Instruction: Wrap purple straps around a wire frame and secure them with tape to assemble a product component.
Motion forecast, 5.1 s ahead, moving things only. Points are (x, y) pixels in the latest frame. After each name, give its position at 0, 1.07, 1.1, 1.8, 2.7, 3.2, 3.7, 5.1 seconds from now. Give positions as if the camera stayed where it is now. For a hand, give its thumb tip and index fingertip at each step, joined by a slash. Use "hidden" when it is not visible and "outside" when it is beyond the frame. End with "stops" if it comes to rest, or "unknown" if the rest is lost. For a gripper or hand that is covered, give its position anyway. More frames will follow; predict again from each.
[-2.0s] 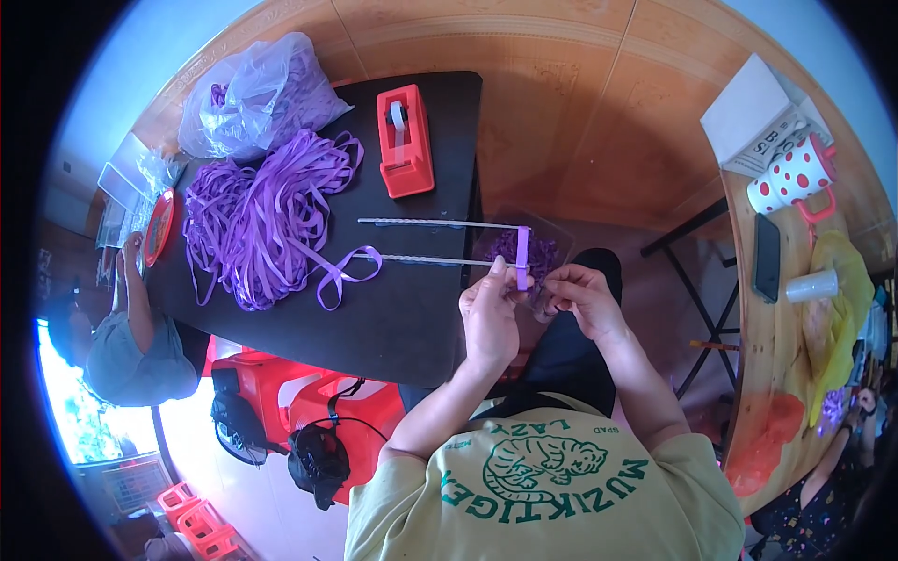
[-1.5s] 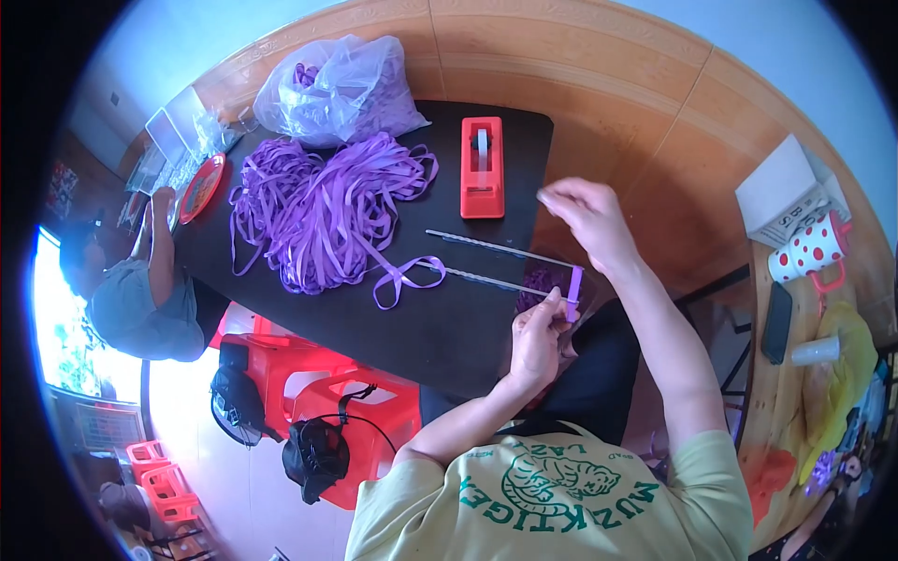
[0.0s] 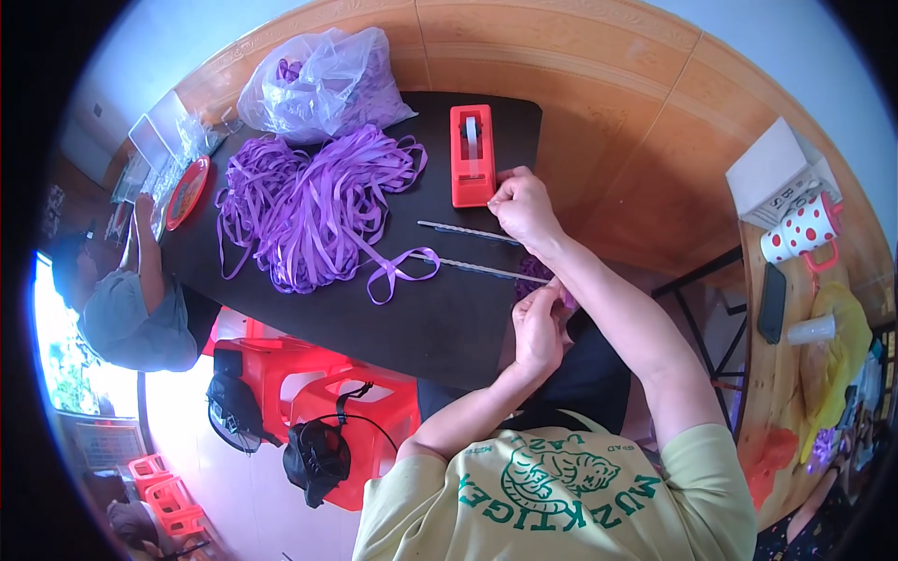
purple strap: (568, 297) (564, 280) (564, 280) (562, 281) (565, 285) (568, 286) (570, 286) (563, 284)
left hand: (551, 287)/(567, 290) (547, 264)/(563, 280) (548, 264)/(564, 279) (551, 273)/(558, 276) (558, 282)/(566, 282) stops
right hand: (494, 203)/(495, 206) (574, 273)/(570, 281) (574, 273)/(570, 281) (573, 281)/(567, 281) (536, 282)/(519, 280) (558, 258)/(547, 265) (563, 270)/(571, 268) (517, 280)/(511, 280)

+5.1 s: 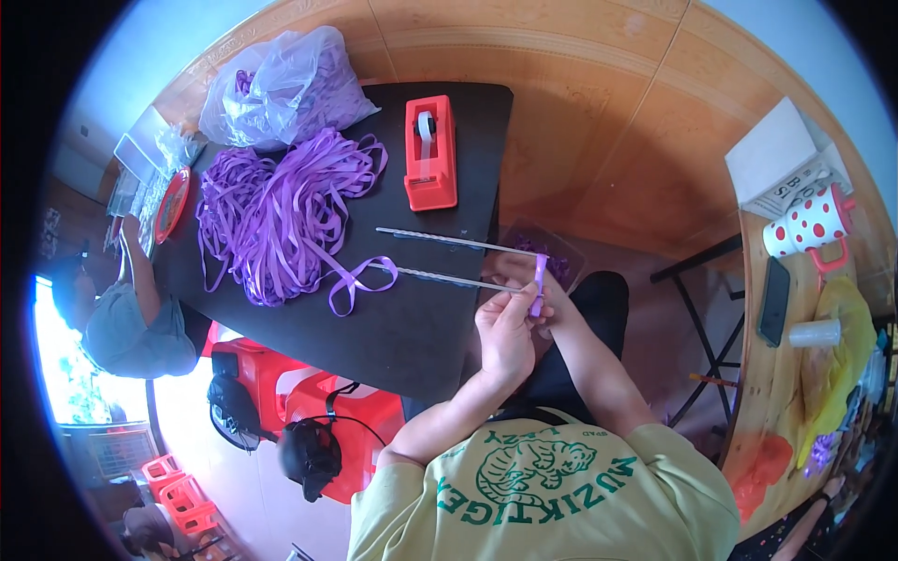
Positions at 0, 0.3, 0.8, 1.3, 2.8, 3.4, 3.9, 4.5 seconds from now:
purple strap: (539, 285) (546, 281) (587, 257) hidden hidden hidden hidden hidden
purple strap: (352, 280) (352, 280) (352, 280) (387, 295) (596, 323) (574, 321) (555, 285) (536, 278)
left hand: (527, 288)/(537, 292) (542, 307)/(555, 315) (464, 370)/(464, 364) (390, 322)/(393, 310) (583, 338)/(591, 330) (572, 330)/(581, 329) (547, 313)/(556, 303) (532, 294)/(528, 280)
right hand: (492, 279)/(487, 279) (539, 268)/(536, 236) (584, 242)/(587, 230) (525, 301)/(525, 275) (596, 313)/(598, 319) (579, 328)/(569, 312) (570, 263)/(564, 254) (531, 303)/(529, 292)

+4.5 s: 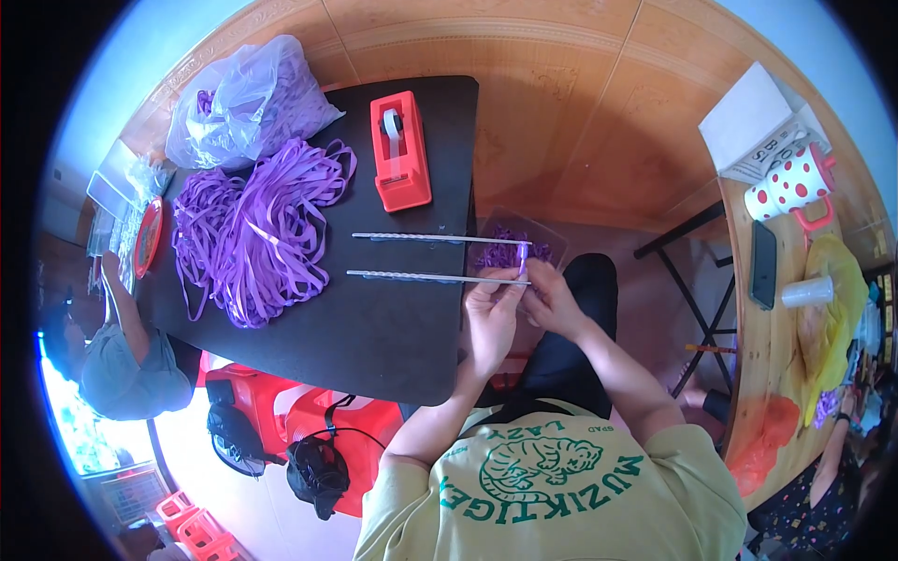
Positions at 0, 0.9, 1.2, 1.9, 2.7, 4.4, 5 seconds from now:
purple strap: (523, 265) (523, 278) (524, 278) (526, 281) (524, 230) (522, 286) (523, 281)
left hand: (520, 282)/(516, 268) (525, 283)/(528, 284) (524, 300)/(528, 304) (517, 305)/(528, 312) (526, 331)/(531, 320) (517, 309)/(528, 310) (517, 327)/(530, 337)
right hand: (521, 291)/(517, 280) (520, 337)/(514, 336) (552, 305)/(547, 298) (524, 302)/(523, 286) (524, 215)/(520, 228) (545, 296)/(543, 280) (523, 310)/(523, 301)

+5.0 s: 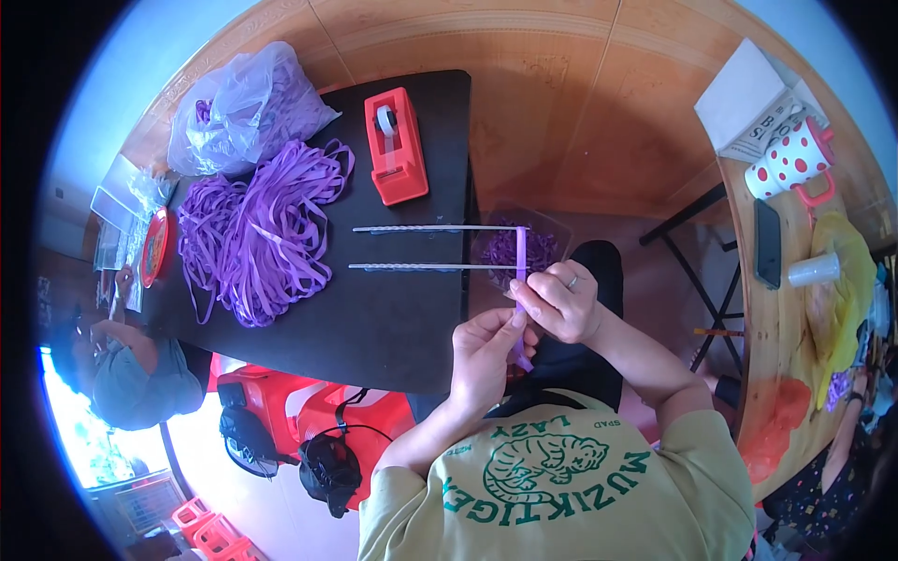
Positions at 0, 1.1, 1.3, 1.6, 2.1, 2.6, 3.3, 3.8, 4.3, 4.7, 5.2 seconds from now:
left hand: (517, 313)/(531, 323) (516, 236)/(522, 217) (516, 244)/(524, 235) (516, 246)/(523, 236) (512, 246)/(519, 237) (511, 246)/(519, 236) (515, 263)/(521, 246) (514, 269)/(516, 255) (519, 278)/(521, 275) stops
right hand: (523, 296)/(522, 286) (520, 225)/(516, 230) (521, 240)/(516, 243) (546, 261)/(545, 249) (535, 277)/(534, 269) (534, 255)/(536, 258) (529, 282)/(533, 291) (534, 303)/(537, 307) (539, 301)/(541, 306) (544, 299)/(547, 304) (454, 154)/(454, 160)

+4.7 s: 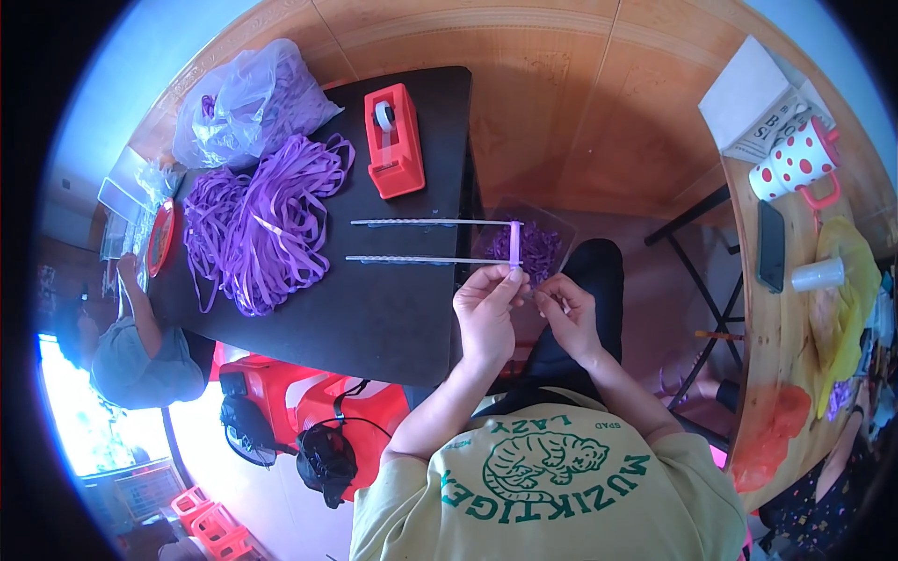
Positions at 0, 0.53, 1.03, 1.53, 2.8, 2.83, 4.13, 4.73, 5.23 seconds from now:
purple strap: (515, 248) (517, 251) (521, 284) (519, 229) (515, 257) stops
left hand: (512, 273)/(514, 271) (510, 269)/(519, 272) (509, 265)/(525, 270) (515, 271)/(520, 264) (482, 244)/(509, 269) (484, 243)/(509, 267) (505, 263)/(509, 269) (508, 258)/(515, 253) (512, 256)/(515, 251)
right hand: (540, 297)/(542, 302) (449, 151)/(450, 157) (389, 142)/(388, 149) (400, 181)/(405, 191) (527, 244)/(527, 255) (527, 243)/(525, 255) (512, 260)/(504, 257) (510, 253)/(481, 244) (514, 203)/(502, 198)

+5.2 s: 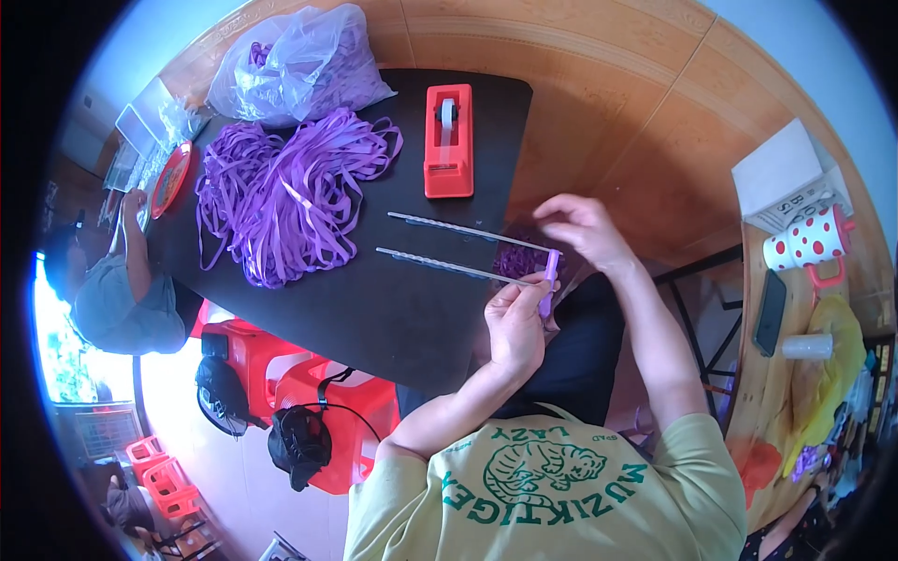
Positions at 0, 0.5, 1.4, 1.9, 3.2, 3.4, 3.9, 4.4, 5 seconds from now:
purple strap: (550, 282) (547, 289) (549, 289) (547, 282) (562, 277) (565, 279) (605, 254) hidden hidden
purple strap: hidden hidden hidden hidden hidden hidden hidden (390, 237) (445, 305)
left hand: (543, 280)/(546, 276) (540, 280)/(544, 275) (543, 280)/(547, 278) (539, 284)/(543, 280) (571, 321)/(578, 328) (541, 411)/(544, 410) (354, 247)/(349, 238) (395, 289)/(394, 278) (364, 330)/(372, 315)
right hand: (550, 228)/(540, 220) (557, 275)/(548, 272) (553, 266)/(552, 269) (558, 279)/(548, 273) (555, 263)/(562, 240) (561, 262)/(567, 245) (601, 242)/(604, 231) (547, 284)/(547, 256) (583, 290)/(581, 289)

